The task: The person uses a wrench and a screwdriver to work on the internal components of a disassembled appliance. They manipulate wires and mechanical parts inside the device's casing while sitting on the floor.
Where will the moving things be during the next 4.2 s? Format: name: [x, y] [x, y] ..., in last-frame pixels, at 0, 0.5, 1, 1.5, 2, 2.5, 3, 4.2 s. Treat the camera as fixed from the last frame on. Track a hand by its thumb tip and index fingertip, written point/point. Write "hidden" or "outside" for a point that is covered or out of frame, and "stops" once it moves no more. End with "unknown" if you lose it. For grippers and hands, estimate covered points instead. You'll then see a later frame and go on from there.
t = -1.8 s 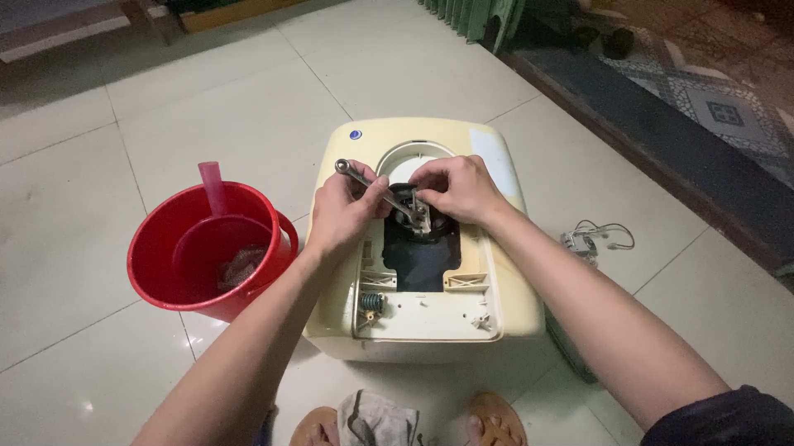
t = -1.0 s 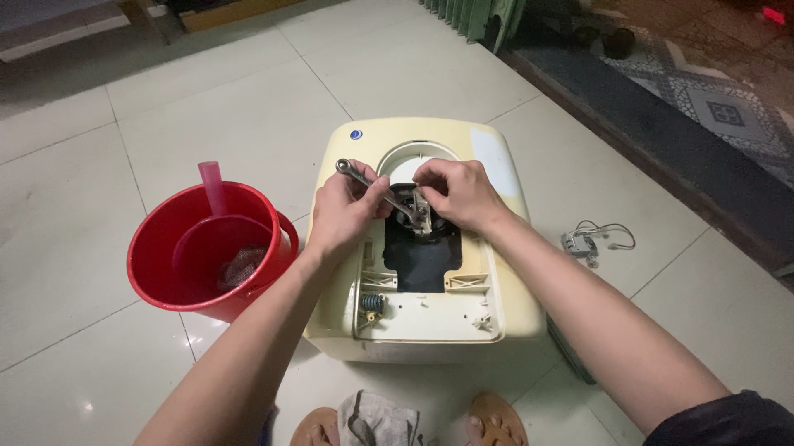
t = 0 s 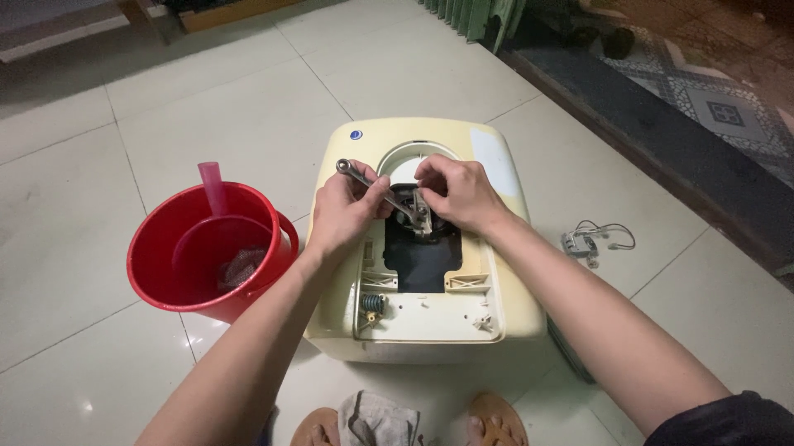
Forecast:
right hand: [424, 192]/[416, 178] [424, 193]/[416, 178] [425, 195]/[416, 179] [425, 195]/[415, 176] [425, 194]/[412, 174] [424, 193]/[414, 165] [424, 194]/[417, 159] [423, 198]/[420, 171]

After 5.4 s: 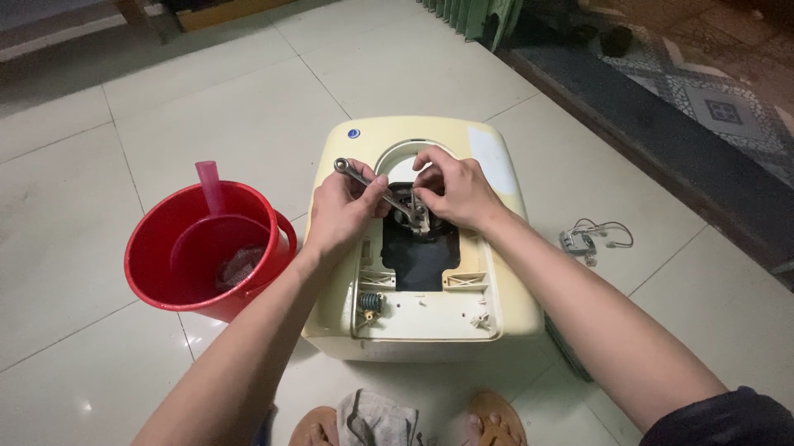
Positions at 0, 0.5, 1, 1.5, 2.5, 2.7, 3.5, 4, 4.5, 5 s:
silver combination wrench: [377, 191] [377, 190] [378, 190] [377, 191] [378, 192] [378, 192] [376, 193] [403, 249] stops
left hand: [385, 181]/[382, 186] [382, 178]/[379, 185] [382, 180]/[380, 184] [383, 179]/[379, 185] [384, 181]/[381, 186] [384, 182]/[381, 187] [370, 172]/[373, 180] [409, 234]/[382, 191] [419, 211]/[400, 198] [432, 195]/[437, 192]
right hand: [421, 194]/[416, 171] [423, 193]/[417, 169] [419, 192]/[406, 173] [417, 189]/[408, 184] [415, 190]/[406, 187] [416, 190]/[408, 187] [437, 157]/[439, 152] [454, 147]/[466, 141] [430, 187]/[441, 165] [439, 194]/[429, 179]

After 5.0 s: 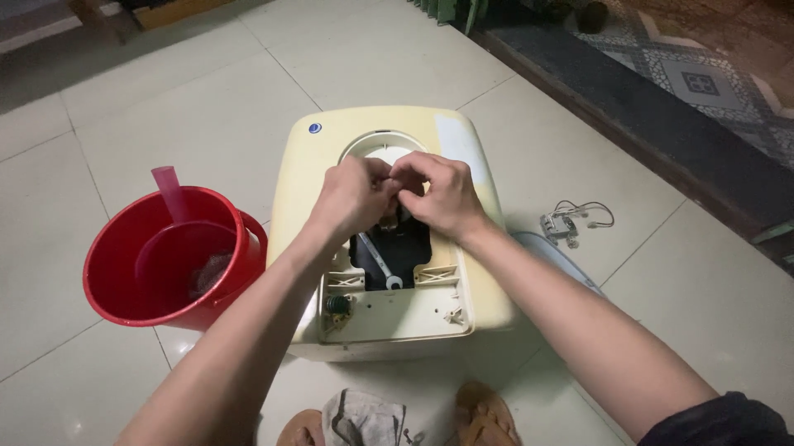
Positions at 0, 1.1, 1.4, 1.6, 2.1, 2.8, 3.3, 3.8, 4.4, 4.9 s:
left hand: [396, 190]/[402, 186] [386, 183]/[389, 181] [384, 179]/[388, 178] [382, 177]/[390, 180] [393, 183]/[397, 183] [384, 180]/[389, 181] [386, 181]/[392, 184] [387, 180]/[394, 178] [375, 159]/[381, 152] [358, 151]/[365, 142]
right hand: [404, 188]/[391, 173] [407, 188]/[402, 182] [406, 189]/[402, 183] [408, 189]/[401, 183] [407, 189]/[402, 184] [407, 192]/[402, 186] [407, 192]/[402, 186] [407, 193]/[402, 186] [405, 192]/[401, 185] [410, 198]/[386, 191]

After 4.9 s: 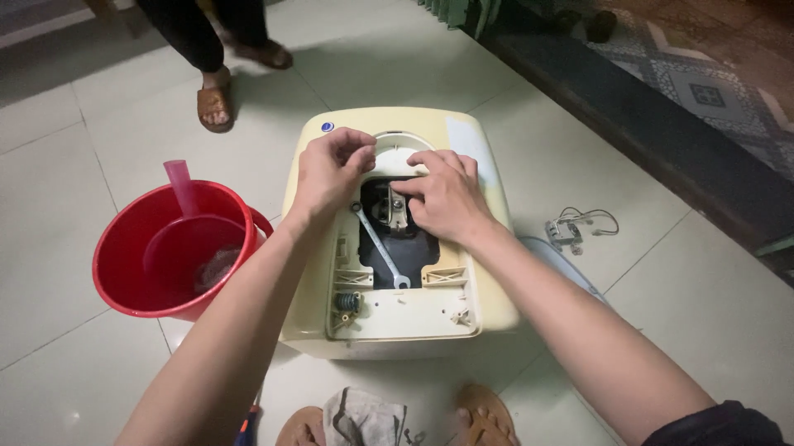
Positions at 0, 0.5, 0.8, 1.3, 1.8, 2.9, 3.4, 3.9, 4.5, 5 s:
left hand: [370, 151]/[376, 142] [391, 181]/[392, 172] [392, 186]/[391, 174] [398, 178]/[400, 177] [392, 187]/[395, 184] [395, 189]/[395, 173] [398, 187]/[398, 174] [397, 188]/[401, 178] stops
right hand: [418, 199]/[395, 191] [420, 193]/[410, 181] [421, 195]/[409, 183] [420, 195]/[416, 188] [418, 196]/[413, 186] [422, 191]/[414, 175] stops

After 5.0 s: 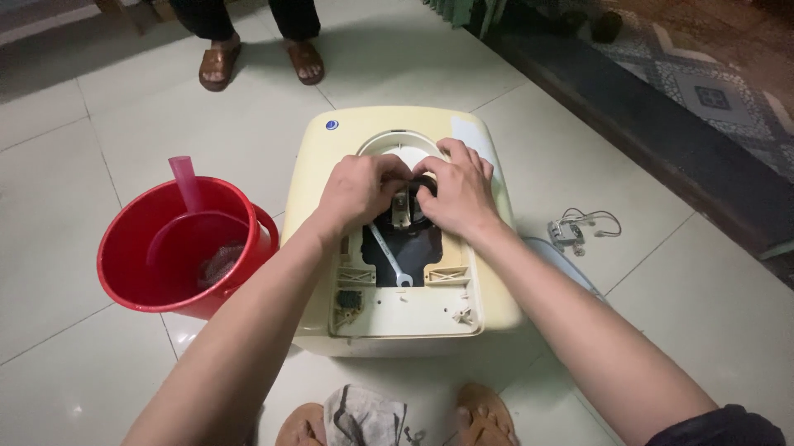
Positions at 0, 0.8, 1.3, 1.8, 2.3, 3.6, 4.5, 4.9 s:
orange and blue screwdriver handle: hidden hidden hidden hidden hidden [245, 424] [263, 92] [403, 75]
metal screwdriver shaft: hidden hidden hidden hidden hidden [254, 372] [361, 160] [401, 159]
left hand: [398, 184]/[406, 178] [402, 184]/[409, 177] [401, 186]/[411, 176] [399, 183]/[408, 174] [402, 184]/[410, 174] [251, 437]/[235, 419] [297, 94]/[250, 48] [420, 89]/[414, 23]
right hand: [423, 191]/[414, 177] [423, 192]/[415, 177] [423, 192]/[416, 177] [423, 192]/[415, 176] [422, 193]/[415, 177] [392, 185]/[405, 184] [395, 190]/[392, 170] [397, 184]/[393, 176]

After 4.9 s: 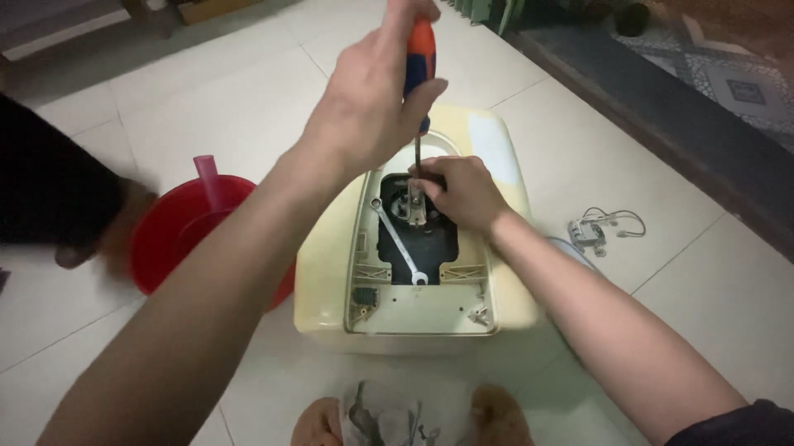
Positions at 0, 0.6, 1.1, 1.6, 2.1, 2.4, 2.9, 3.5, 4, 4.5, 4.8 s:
orange and blue screwdriver handle: [419, 72] [427, 65] [432, 61] [432, 70] [432, 70] [417, 66] [369, 57] [354, 103] [384, 158] [419, 184] [417, 189]
metal screwdriver shaft: [417, 156] [418, 157] [419, 151] [420, 152] [421, 154] [418, 153] [408, 141] [393, 211] [502, 134] [524, 146] [523, 144]
left hand: [437, 86]/[431, 20] [443, 87]/[426, 40] [444, 82]/[438, 29] [460, 72]/[452, 31] [466, 58]/[465, 35] [439, 64]/[421, 45] [398, 50]/[362, 31] [371, 71]/[343, 64] [376, 110]/[361, 131] [424, 171]/[396, 175] [425, 182]/[397, 181]
right hand: [413, 181]/[409, 173] [418, 177]/[417, 181] [415, 178]/[412, 177] [414, 178]/[415, 179] [416, 178]/[419, 179] [420, 178]/[423, 182] [419, 177]/[418, 164] [386, 179]/[387, 220] [512, 107]/[507, 105] [569, 119]/[538, 143] [566, 117]/[538, 140]

